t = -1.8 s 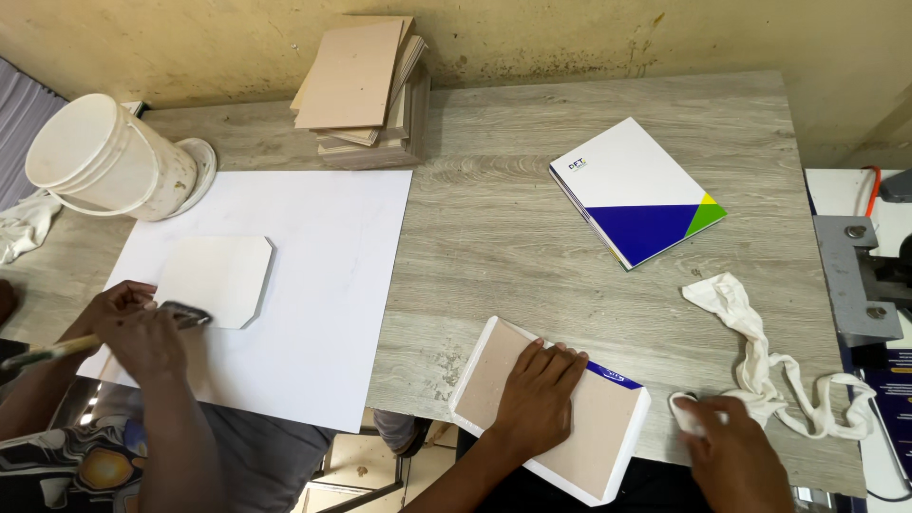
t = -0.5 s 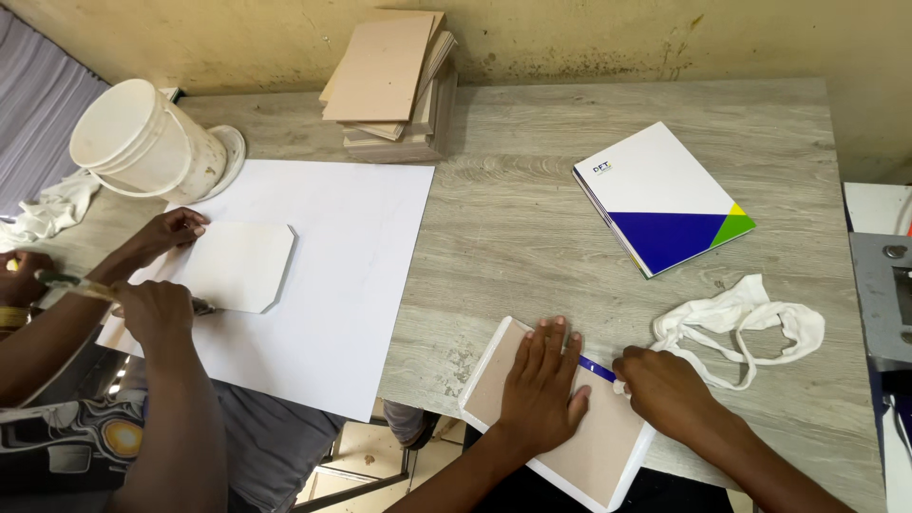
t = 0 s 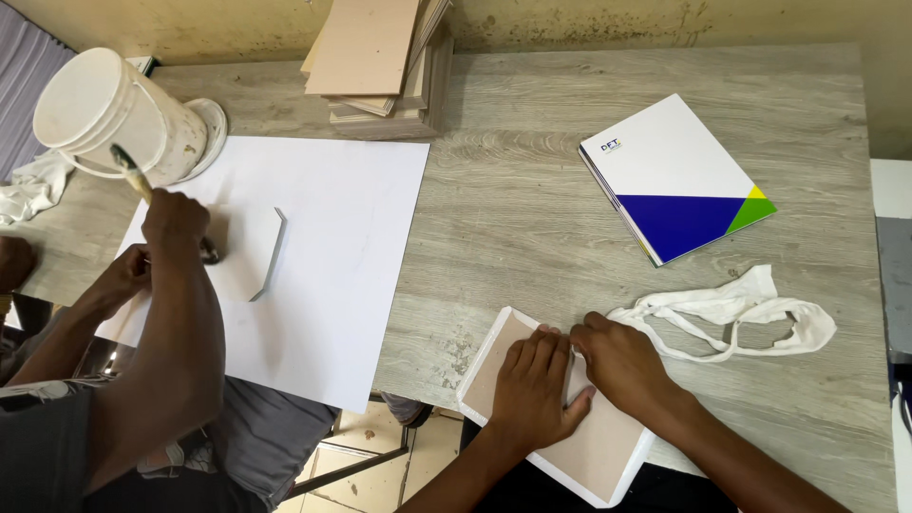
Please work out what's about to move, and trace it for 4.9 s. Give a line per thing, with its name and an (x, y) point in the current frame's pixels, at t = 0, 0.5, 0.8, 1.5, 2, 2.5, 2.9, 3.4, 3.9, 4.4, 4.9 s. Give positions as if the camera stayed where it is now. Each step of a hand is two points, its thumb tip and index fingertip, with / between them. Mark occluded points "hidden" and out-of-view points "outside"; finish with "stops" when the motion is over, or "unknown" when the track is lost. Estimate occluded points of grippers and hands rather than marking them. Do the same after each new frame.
cardboard book cover wrapped in printed paper: (559, 408) (554, 398) (559, 397) (565, 401) (568, 408) (561, 402) (561, 399) (564, 388) (552, 408) (551, 410) (543, 411)
white cloth rag: (727, 316) (718, 303) (628, 280) (633, 282) (746, 313) (671, 304) (800, 344) (804, 325) stops
left hand: (593, 385)/(570, 339) (586, 381)/(553, 332) (573, 372)/(547, 341) (558, 366)/(544, 353) (556, 364)/(545, 359) (549, 367)/(547, 360) (548, 368)/(545, 361) (540, 425)/(539, 411) (542, 446)/(524, 414) (503, 445)/(504, 428) (537, 383)/(546, 356)
right hand: (600, 352)/(591, 359) (618, 365)/(596, 358) (539, 315)/(536, 318) (527, 316)/(530, 323) (643, 362)/(631, 371) (558, 331)/(556, 341) (676, 398)/(671, 407) (620, 337)/(617, 318) (577, 401)/(593, 353) (598, 434)/(580, 418) (576, 362)/(564, 336)

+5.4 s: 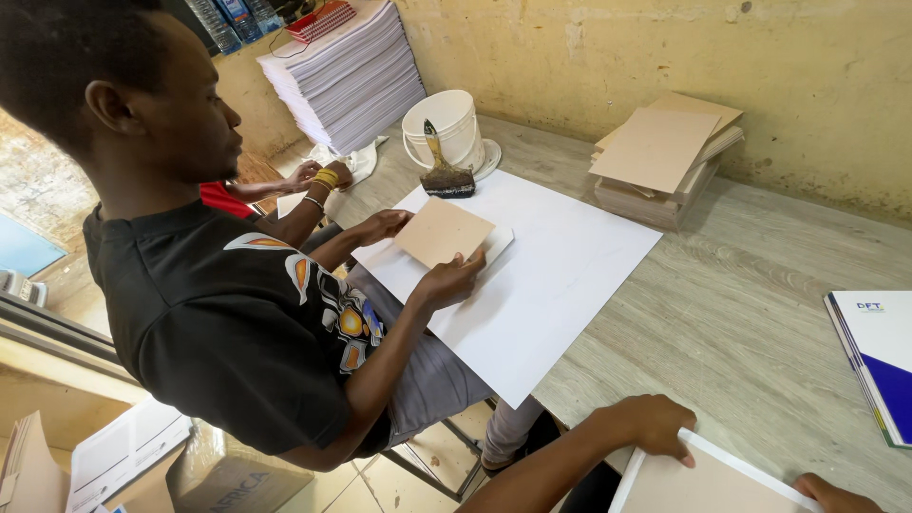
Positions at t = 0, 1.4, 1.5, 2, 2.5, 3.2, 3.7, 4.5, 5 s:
cardboard book cover wrapped in printed paper: (705, 487) (711, 467) (721, 480) (728, 491) (730, 490) (735, 489) (731, 484) stops
white cloth rag: outside outside outside outside outside outside outside (819, 372) (898, 422)
left hand: (692, 464)/(686, 434) (746, 465)/(770, 429) (759, 487)/(782, 444) (769, 496)/(804, 472) (761, 482)/(774, 474) (762, 482)/(774, 430) (766, 474)/(755, 426) (745, 461)/(725, 426) (734, 449)/(725, 420)
right hand: outside/(792, 497) (793, 509)/(802, 512) (794, 501)/(812, 495) outside/(879, 502) (805, 493)/(801, 496) outside (769, 454)/(760, 457) (708, 401)/(707, 411) (790, 466)/(775, 467)

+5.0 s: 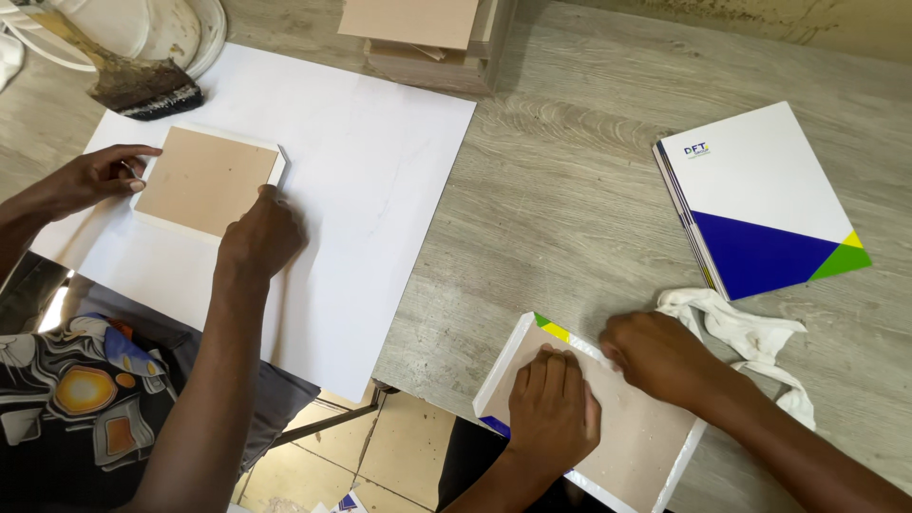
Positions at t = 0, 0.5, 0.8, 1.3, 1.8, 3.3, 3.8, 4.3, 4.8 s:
cardboard book cover wrapped in printed paper: (591, 419) (591, 419) (597, 430) (582, 411) (597, 468) outside outside outside outside
white cloth rag: (741, 339) (773, 377) outside outside stops
left hand: (586, 382)/(573, 351) (579, 381)/(573, 355) (582, 398)/(571, 370) (574, 461)/(578, 477) (534, 453)/(522, 398) outside outside outside/(651, 512) outside
right hand: (634, 355)/(622, 364) (624, 367)/(635, 378) (747, 413)/(739, 415) (642, 382)/(637, 356) (616, 431)/(631, 340) outside/(666, 500) outside (790, 485)/(776, 502) outside/(762, 449)

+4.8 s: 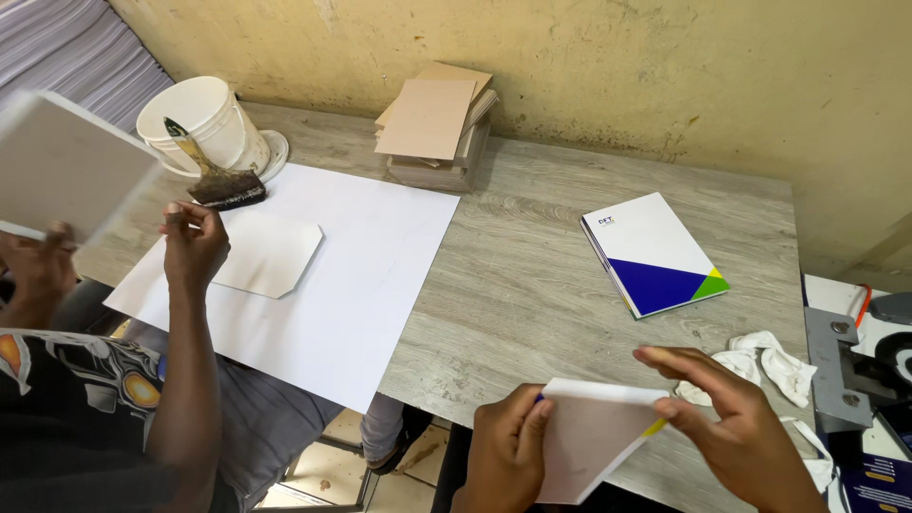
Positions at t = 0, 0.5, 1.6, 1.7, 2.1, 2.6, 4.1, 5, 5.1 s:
cardboard book cover wrapped in printed paper: (591, 435) (563, 464) (543, 482) (542, 467) (555, 439) (554, 438) (548, 415) (508, 423) (508, 423)
white cloth rag: (762, 370) (762, 370) (762, 370) (762, 370) (762, 370) (762, 370) (762, 370) (605, 334) (599, 324)
left hand: (547, 399)/(563, 408) (568, 432)/(567, 428) (552, 388)/(531, 419) (532, 373)/(510, 403) (494, 351)/(482, 390) (491, 341)/(495, 384) (551, 367)/(560, 336) (515, 382)/(538, 377) (515, 384)/(537, 380)
right hand: (652, 397)/(634, 360) (577, 417)/(580, 423) (574, 429)/(556, 400) (598, 412)/(584, 374) (649, 385)/(623, 408) (614, 381)/(611, 410) (569, 400)/(568, 378) (578, 406)/(583, 409) (553, 382)/(569, 383)

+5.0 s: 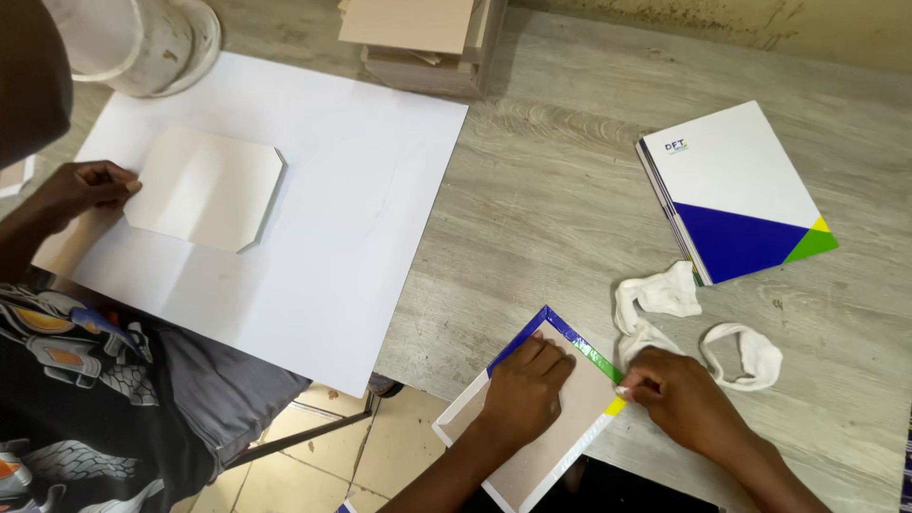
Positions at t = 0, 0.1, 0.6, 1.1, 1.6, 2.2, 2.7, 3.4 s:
cardboard book cover wrapped in printed paper: (533, 413) (534, 413) (535, 412) (540, 420) (597, 442) outside outside outside
white cloth rag: (677, 325) (675, 316) (674, 331) (819, 383) (878, 421) stops
left hand: (544, 366)/(573, 363) (544, 369)/(572, 367) (541, 370)/(576, 367) (398, 399)/(410, 388) (500, 433)/(497, 449) (587, 498)/(591, 511) (613, 497)/(618, 492) (630, 511)/outside
right hand: (616, 386)/(623, 392) (587, 357)/(609, 363) (631, 388)/(629, 398) (812, 413)/(791, 421) (564, 478)/(561, 426) (584, 486)/(588, 496) (609, 485)/(600, 485) (624, 509)/outside

